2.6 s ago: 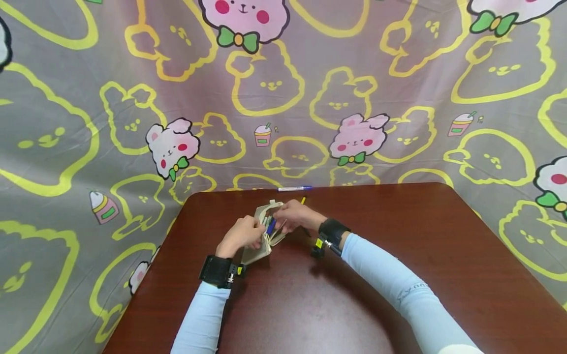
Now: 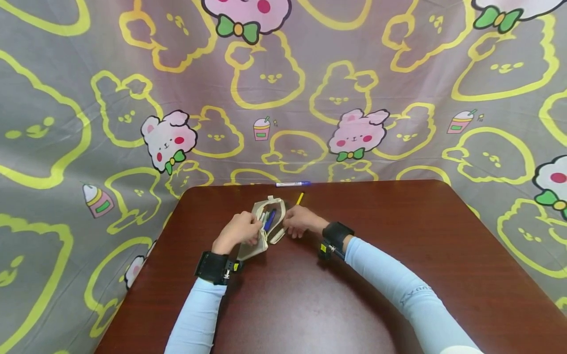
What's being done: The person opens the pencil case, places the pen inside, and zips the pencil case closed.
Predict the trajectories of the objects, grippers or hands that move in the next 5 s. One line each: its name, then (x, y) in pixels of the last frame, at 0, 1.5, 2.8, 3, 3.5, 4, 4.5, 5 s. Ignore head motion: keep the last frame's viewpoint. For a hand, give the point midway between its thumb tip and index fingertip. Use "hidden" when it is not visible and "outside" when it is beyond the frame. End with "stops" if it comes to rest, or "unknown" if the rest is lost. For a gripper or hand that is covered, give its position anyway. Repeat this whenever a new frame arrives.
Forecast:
beige pen: (280, 234) (287, 222) (272, 231) (274, 229) (275, 229) (275, 229) hidden hidden
right hand: (285, 228) (289, 215) (268, 222) (270, 220) (280, 214) (290, 210) (298, 210) (300, 207)

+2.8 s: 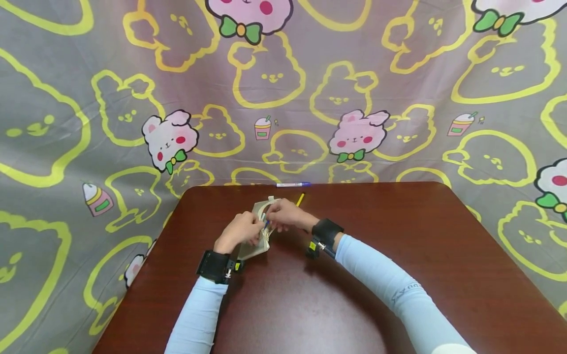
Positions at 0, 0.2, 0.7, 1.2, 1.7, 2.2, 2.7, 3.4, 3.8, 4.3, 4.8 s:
right hand: (267, 219) (269, 217) (279, 211) (289, 208) (297, 208) (299, 205) (296, 202) stops

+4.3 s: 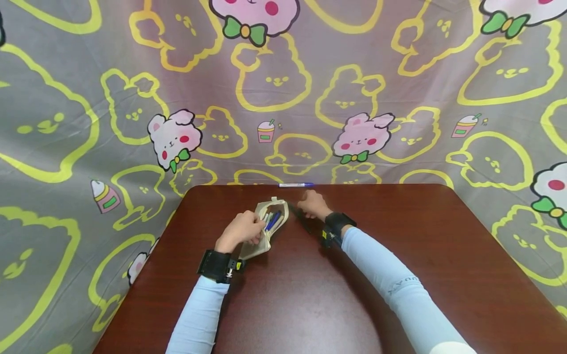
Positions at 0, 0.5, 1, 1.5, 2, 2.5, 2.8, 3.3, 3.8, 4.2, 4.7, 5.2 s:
yellow pen: hidden (301, 201) (295, 204) (289, 206) (284, 210) (281, 214) (277, 217) (273, 222) stops
right hand: (301, 206) (298, 203) (291, 204) (285, 207) (280, 211) (277, 215) (274, 218) (275, 216) (276, 213) (281, 210) (293, 203) (299, 204)

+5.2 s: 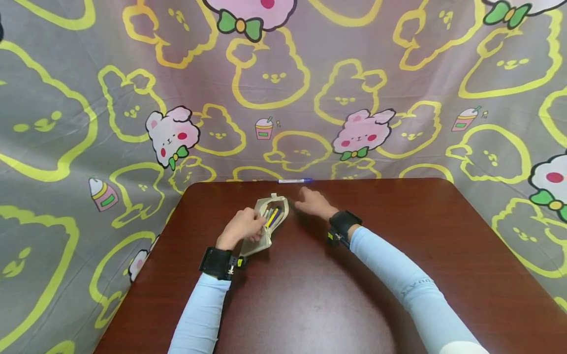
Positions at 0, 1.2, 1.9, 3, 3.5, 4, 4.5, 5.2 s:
black pen: hidden hidden hidden (296, 213) (291, 212) (285, 214) (281, 218) (276, 221)
right hand: (298, 201) (294, 207) (295, 208) (294, 204) (288, 206) (284, 206) (280, 207) (272, 213)

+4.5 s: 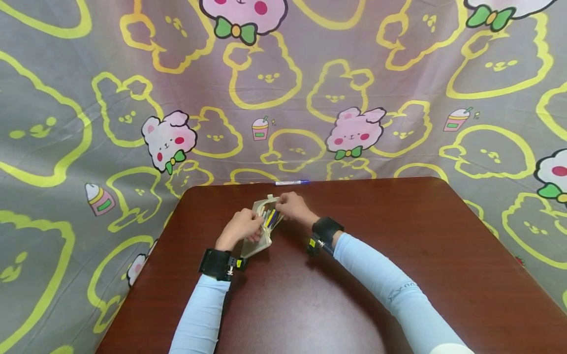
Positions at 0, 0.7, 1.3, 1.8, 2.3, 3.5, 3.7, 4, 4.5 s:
right hand: (276, 207) (269, 214) (271, 209) (278, 197) (285, 190) (291, 183) stops

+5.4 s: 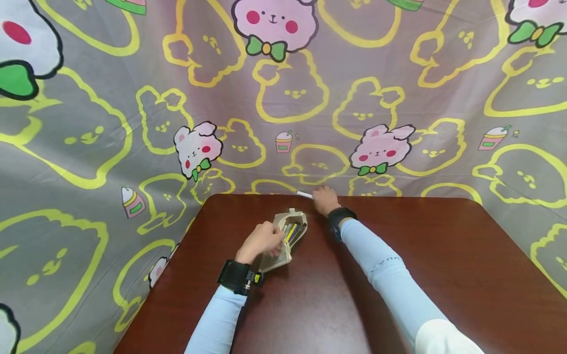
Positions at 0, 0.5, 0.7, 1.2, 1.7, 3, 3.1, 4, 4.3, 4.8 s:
white marker with blue cap: (307, 196) (310, 194) (311, 196) (310, 202) (309, 211) (297, 228) (297, 228) (291, 225) stops
right hand: (316, 199) (315, 202) (314, 202) (309, 207) (307, 215) (295, 233) (294, 233) (300, 235) (300, 246) (293, 259)

